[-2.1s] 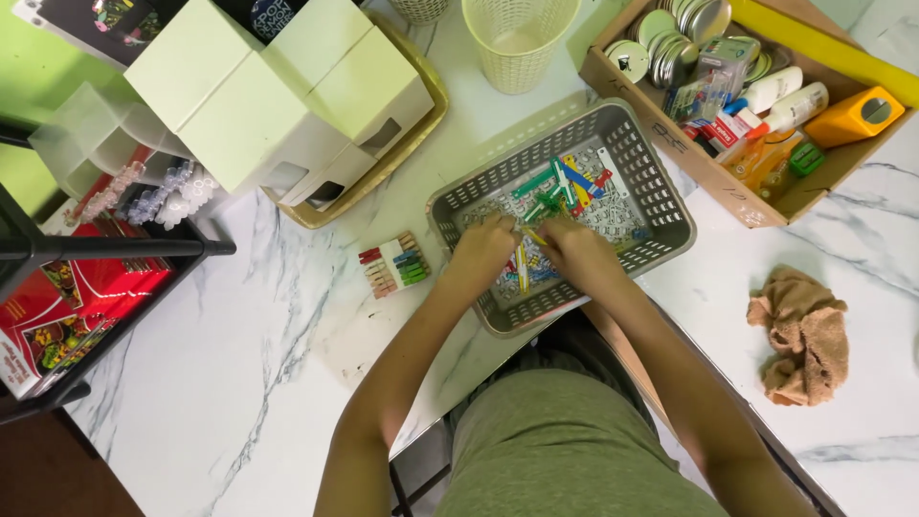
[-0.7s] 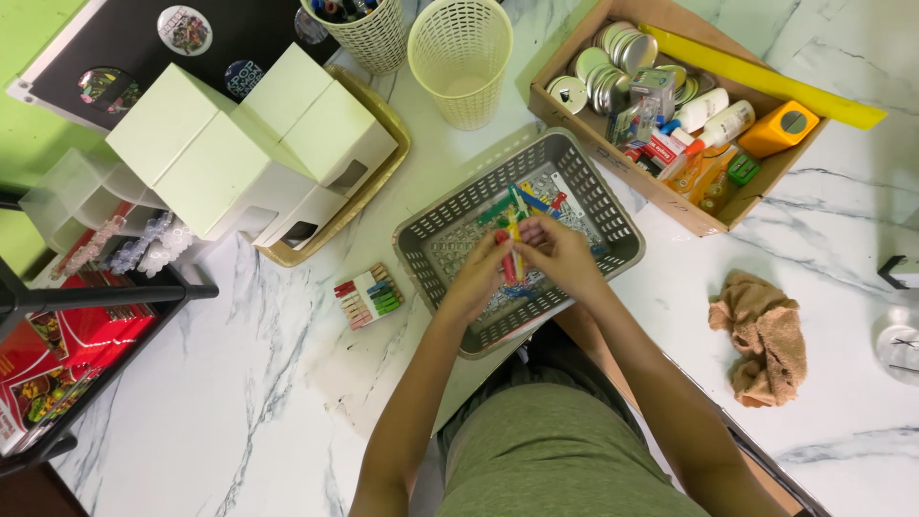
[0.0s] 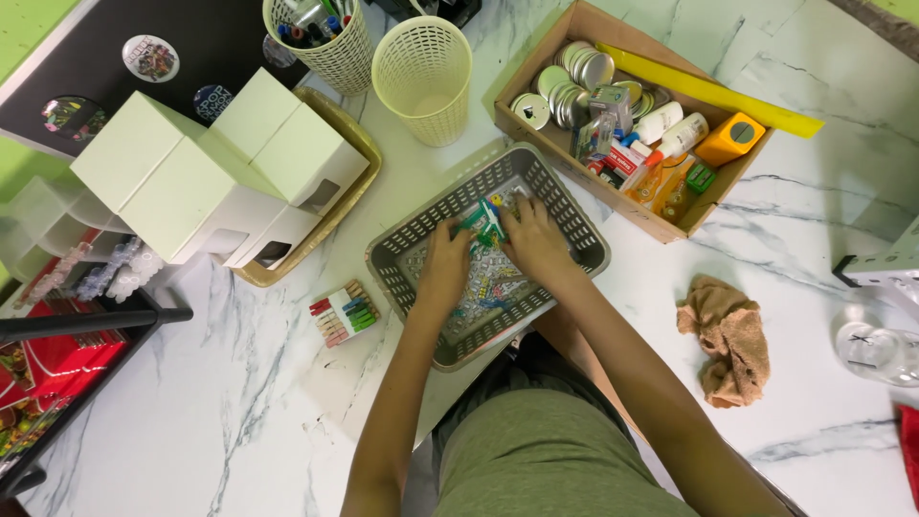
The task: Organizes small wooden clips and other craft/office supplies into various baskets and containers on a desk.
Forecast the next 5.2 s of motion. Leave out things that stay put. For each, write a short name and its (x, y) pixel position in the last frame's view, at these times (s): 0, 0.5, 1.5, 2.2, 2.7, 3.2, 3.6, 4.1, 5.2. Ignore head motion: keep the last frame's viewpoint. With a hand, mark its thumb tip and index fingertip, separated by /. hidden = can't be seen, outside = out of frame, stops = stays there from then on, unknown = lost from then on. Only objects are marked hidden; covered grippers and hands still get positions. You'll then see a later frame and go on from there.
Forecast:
bunch of colorful plastic fasteners: (485, 230) (490, 265) (497, 289) (465, 296) stops
left hand: (468, 247)/(470, 232) (476, 259)/(467, 233) (492, 265)/(488, 240) (483, 315)/(485, 298) (389, 368)/(399, 347) (273, 442)/(278, 422) (267, 434)/(267, 415) (314, 348)/(305, 333) (279, 54)/(268, 37)
right hand: (505, 246)/(502, 208) (512, 245)/(497, 222) (511, 277)/(501, 260) (495, 331)/(481, 288) (397, 391)/(365, 354) (264, 478)/(218, 462) (256, 476)/(211, 455) (308, 392)/(276, 364) (336, 43)/(356, 60)

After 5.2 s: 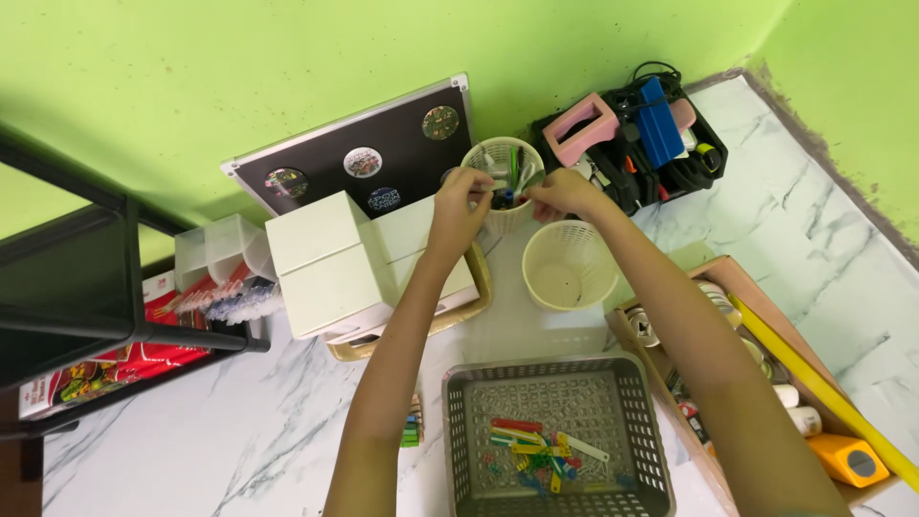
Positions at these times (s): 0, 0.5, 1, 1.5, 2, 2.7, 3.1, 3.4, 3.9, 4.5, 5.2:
gray perforated plastic basket: (556, 438) (556, 438) (556, 438) (556, 438) (571, 512) outside outside stops
empty cream mesh cup: (570, 266) (570, 266) (570, 266) (572, 333) (660, 390) outside outside outside outside outside outside
left hand: (489, 195)/(489, 182) (506, 193)/(511, 184) (541, 270)/(543, 258) (553, 401)/(565, 314) (551, 407)/(557, 375) (468, 456)/(472, 432) outside outside outside outside outside
right hand: (527, 192)/(535, 209) (517, 188)/(529, 210) (573, 233)/(580, 224) (618, 341)/(628, 318) (721, 448)/(744, 421) outside outside outside outside outside outside

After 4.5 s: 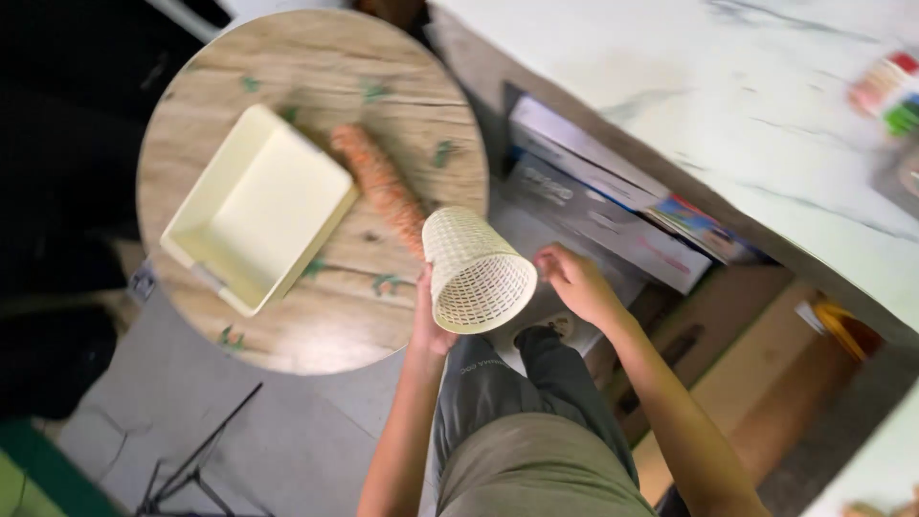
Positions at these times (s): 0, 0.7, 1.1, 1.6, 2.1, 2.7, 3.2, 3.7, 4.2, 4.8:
empty cream mesh cup: (477, 273) (372, 247) (389, 226) (428, 171) (482, 133) (501, 108) (419, 113) (446, 210) (649, 211) outside
orange fluffy duster: (385, 187) (435, 218) (441, 198) (451, 194) (538, 184) (547, 219) (516, 230) (453, 239) stops
left hand: (430, 265)/(463, 256) (336, 262)/(367, 235) (357, 235)/(387, 213) (408, 171)/(425, 161) (488, 142)/(444, 127) (515, 138)/(450, 99) (470, 158)/(372, 113) (469, 229)/(409, 202) (590, 197)/(609, 192) (776, 153)/(793, 124)
right hand: (545, 263)/(541, 259) (483, 262)/(492, 237) (494, 257)/(503, 237) (555, 261)/(549, 233) (595, 260)/(589, 229) (572, 261)/(571, 251) (555, 280)/(556, 272) (495, 272)/(506, 240) (680, 236)/(685, 216) (910, 163)/(916, 153)

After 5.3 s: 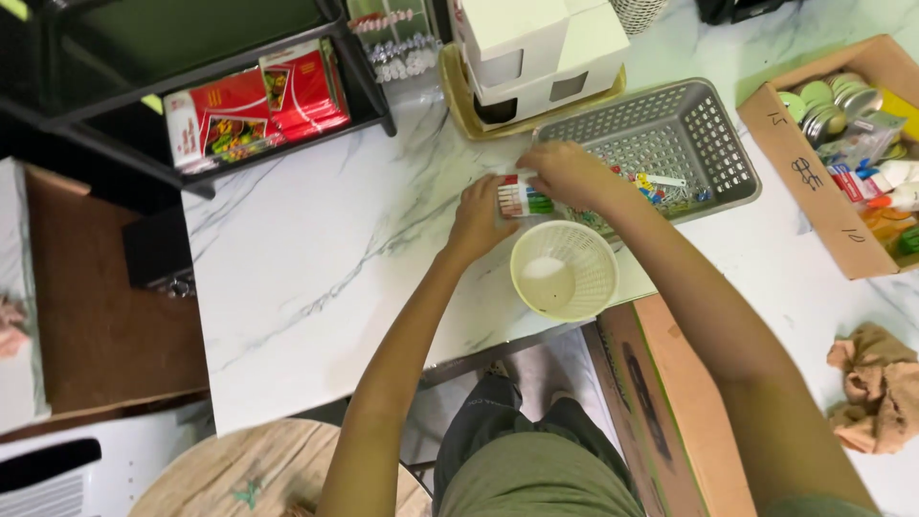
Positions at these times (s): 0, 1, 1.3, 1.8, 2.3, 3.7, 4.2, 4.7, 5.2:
pack of colored wooden clips: (524, 197) (512, 192) (501, 189) (479, 182) (453, 170) outside outside outside outside
left hand: (517, 227)/(500, 177) (513, 219)/(503, 167) (508, 217)/(476, 155) (458, 179)/(461, 175) (431, 160)/(434, 161) outside outside outside outside
right hand: (533, 179)/(525, 163) (520, 194)/(509, 175) (511, 183)/(509, 174) (503, 154)/(496, 151) (470, 145)/(454, 146) outside outside outside outside

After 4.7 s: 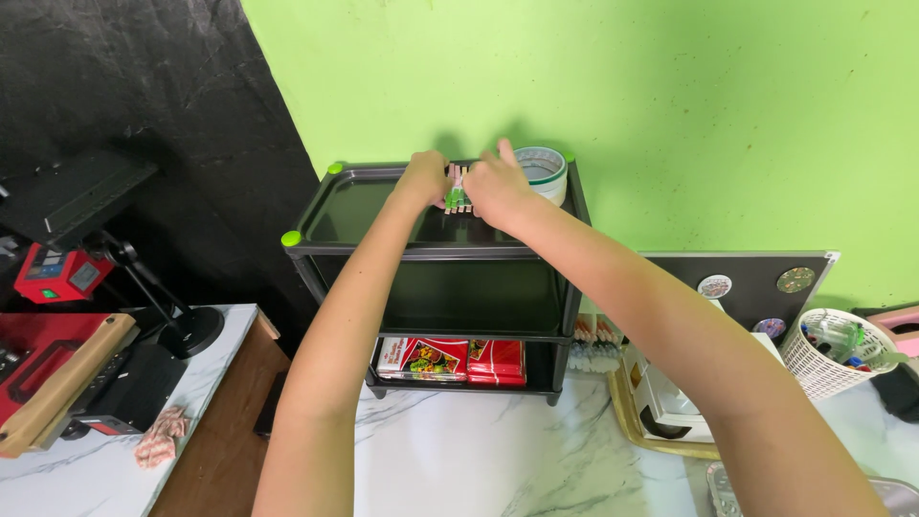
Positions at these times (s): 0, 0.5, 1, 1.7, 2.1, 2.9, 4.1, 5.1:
gray perforated plastic basket: (797, 495) (797, 495) (797, 495) (797, 495) (797, 495) outside (666, 501) (483, 463)
pack of colored wooden clips: (458, 190) (467, 191) (461, 196) (527, 232) hidden hidden hidden hidden
left hand: (451, 178)/(448, 182) (448, 180)/(452, 182) (466, 185)/(446, 149) outside outside outside outside/(795, 499) outside
right hand: (483, 209)/(481, 191) (482, 208)/(480, 193) (476, 204)/(467, 162) outside/(781, 514) outside outside outside outside/(703, 513)

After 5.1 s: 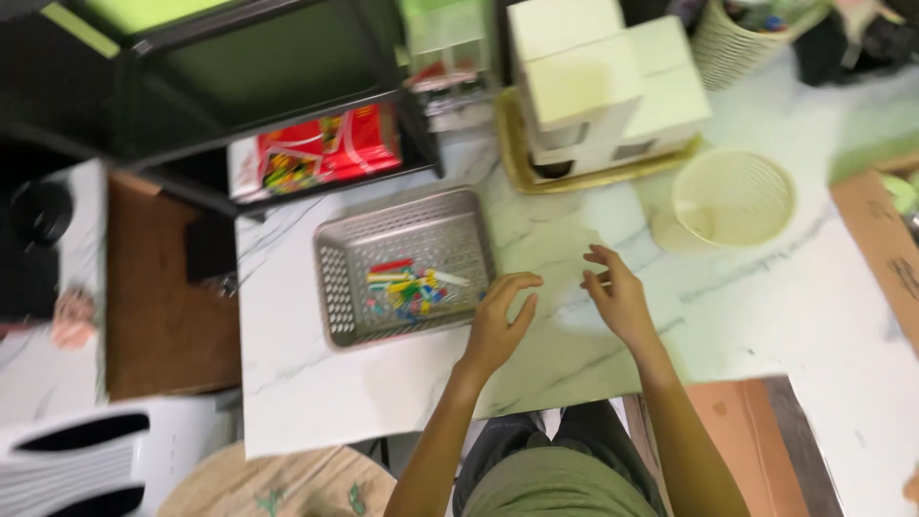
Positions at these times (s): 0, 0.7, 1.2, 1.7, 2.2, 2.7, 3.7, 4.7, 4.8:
cardboard box of supplies: (885, 237) (885, 237) outside outside outside stops
round metal badge back: (889, 217) (889, 217) (889, 217) (824, 241) (764, 263) hidden hidden hidden hidden
left hand: (534, 298)/(536, 282) (741, 329)/(745, 305) (909, 325)/outside (905, 267)/(917, 257) (835, 304)/(855, 252) (815, 308)/(826, 257) (804, 309)/(817, 271) stops
right hand: (587, 275)/(593, 247) (812, 308)/(851, 271) outside (897, 346)/(905, 341) (835, 268)/(841, 245) (769, 276)/(770, 256) (769, 265)/(770, 253) (766, 266)/(766, 261) (765, 265)/(764, 260)

